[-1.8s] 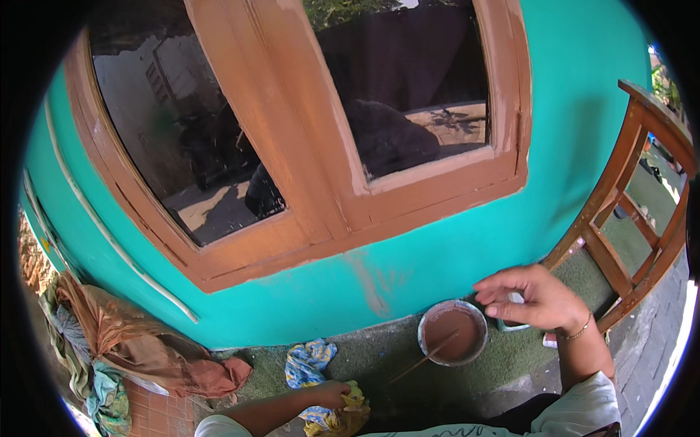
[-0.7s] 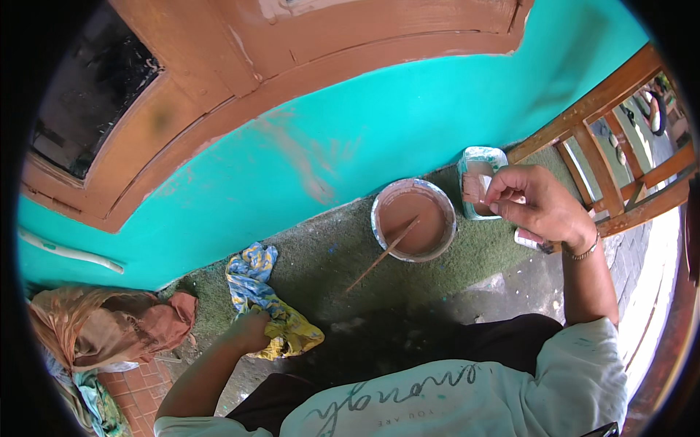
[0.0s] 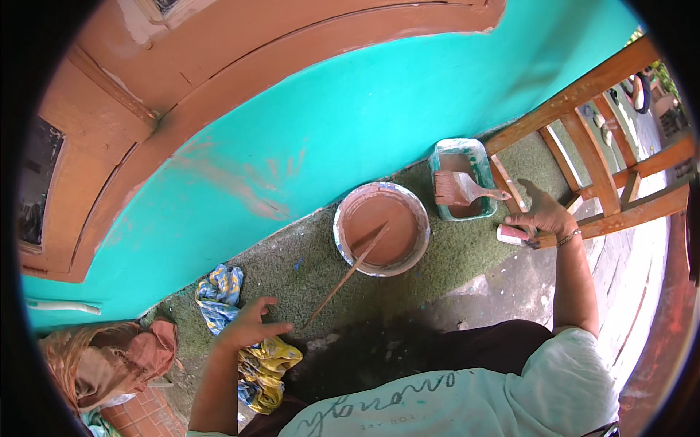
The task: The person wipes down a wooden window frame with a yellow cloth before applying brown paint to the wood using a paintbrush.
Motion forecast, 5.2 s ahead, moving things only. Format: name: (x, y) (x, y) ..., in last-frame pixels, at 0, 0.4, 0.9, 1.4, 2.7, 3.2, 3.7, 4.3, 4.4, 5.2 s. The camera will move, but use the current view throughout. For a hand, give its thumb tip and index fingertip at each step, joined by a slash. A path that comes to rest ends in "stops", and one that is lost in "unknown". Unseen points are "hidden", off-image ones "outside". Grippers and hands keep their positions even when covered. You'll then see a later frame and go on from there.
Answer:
wide paintbrush: (465, 189) (462, 188) (470, 182) (489, 168) (459, 162) (465, 153) (372, 206) (386, 186) (383, 184) (417, 202)
yellow and blue patterned cloth: (247, 341) (247, 339) (244, 332) (239, 325) stops
left hand: (290, 329)/(271, 301) (248, 322)/(227, 307) (278, 344)/(235, 329) (282, 345)/(236, 329) (280, 347)/(234, 330) (280, 348)/(234, 331) (281, 348)/(234, 330) (283, 346)/(234, 329) (283, 345)/(235, 330) (288, 335)/(244, 325)
right hand: (508, 216)/(521, 178) (496, 206)/(498, 191) (520, 172)/(517, 176) (536, 132)/(522, 147) (478, 154)/(482, 160) (525, 126)/(515, 145) (386, 224)/(387, 214) (406, 158)/(411, 171) (417, 145)/(418, 164) (458, 155)/(442, 179)

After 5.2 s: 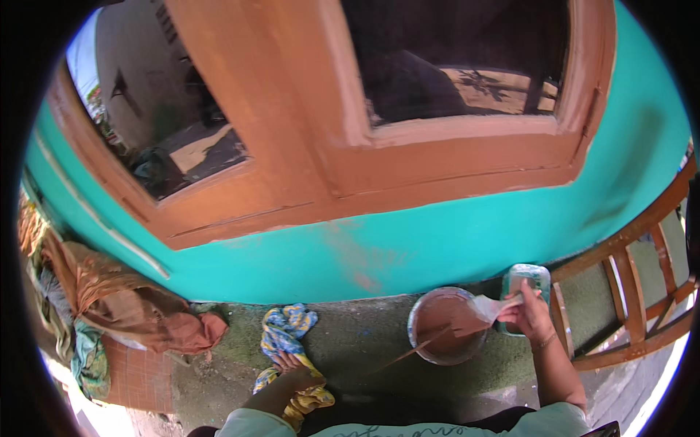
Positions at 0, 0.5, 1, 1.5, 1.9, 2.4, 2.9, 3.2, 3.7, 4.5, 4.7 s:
wide paintbrush: (487, 310) (498, 290) (421, 171) outside (341, 38) outside hidden (318, 123) hidden outside hidden
right hand: (528, 279)/(510, 297) (534, 283)/(526, 285) (474, 223)/(487, 208) (435, 32)/(447, 3) (404, 108)/(402, 93) outside unknown

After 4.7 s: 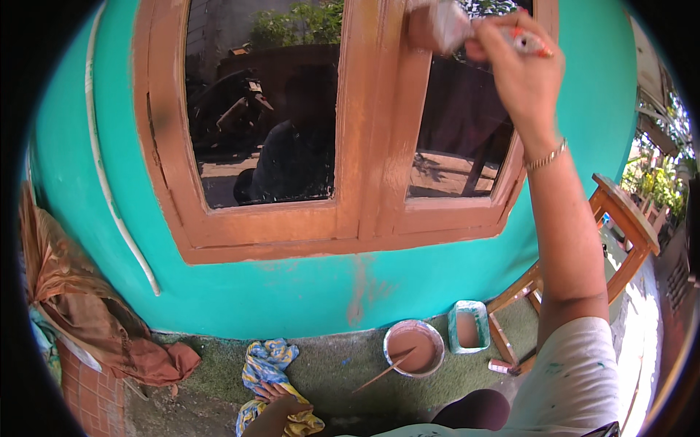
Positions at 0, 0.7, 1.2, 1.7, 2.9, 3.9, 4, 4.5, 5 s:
wide paintbrush: (451, 27) (412, 217) (445, 53) (417, 228) (439, 132) (433, 172) (450, 120) (450, 100) (433, 182)
right hand: (478, 22)/(479, 24) (434, 231)/(442, 230) (468, 71)/(473, 70) (436, 240)/(444, 239) (459, 135)/(466, 138) (454, 170)/(462, 171) (469, 124)/(476, 126) (466, 115)/(476, 118) (456, 194)/(463, 193)

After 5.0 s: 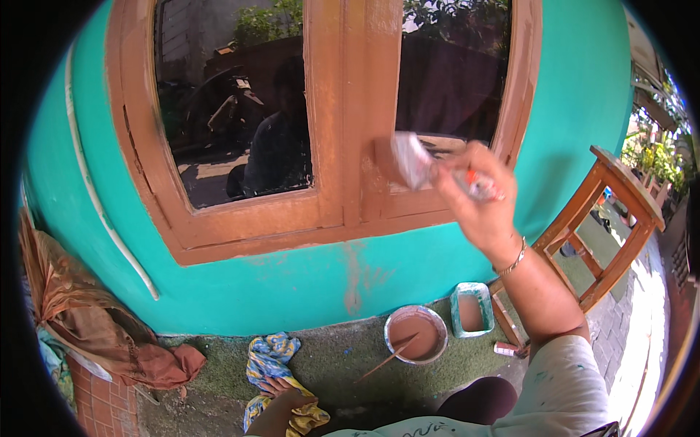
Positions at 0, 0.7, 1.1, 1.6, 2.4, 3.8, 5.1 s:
wide paintbrush: (413, 160) (402, 201) (416, 22) (418, 27) hidden (401, 201) (490, 210)
right hand: (439, 171)/(447, 169) (423, 200)/(434, 199) (443, 19)/(451, 23) (433, 39)/(443, 37) outside (421, 230)/(428, 224) (495, 243)/(497, 234)

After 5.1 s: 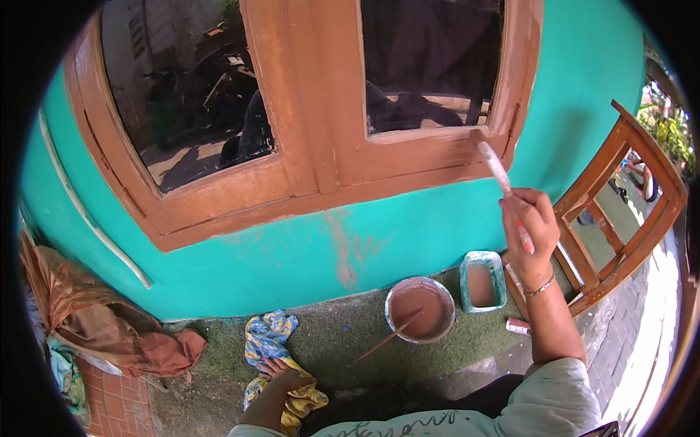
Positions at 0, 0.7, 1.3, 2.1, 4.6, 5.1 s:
wide paintbrush: (495, 167) (479, 168) (430, 187) (553, 96) (533, 94) outside
right hand: (504, 208)/(505, 197) (490, 205)/(492, 194) (447, 232)/(456, 219) (559, 125)/(564, 123) (552, 93)/(553, 92) outside

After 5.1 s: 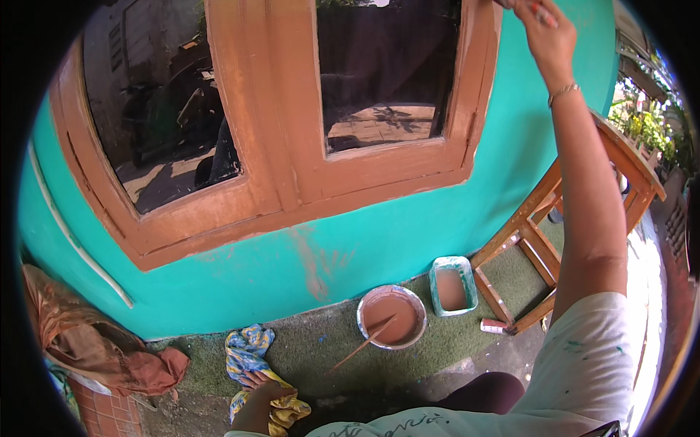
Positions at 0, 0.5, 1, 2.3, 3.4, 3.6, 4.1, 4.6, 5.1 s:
wide paintbrush: (506, 3) (477, 133) hidden (486, 99) (525, 183) (523, 186) (484, 177) (497, 168) (503, 144)
right hand: outside (502, 140)/(502, 134) outside (501, 119)/(505, 121) (539, 200)/(542, 197) (540, 200)/(543, 199) (497, 174)/(499, 178) (508, 173)/(510, 177) (515, 157)/(519, 160)

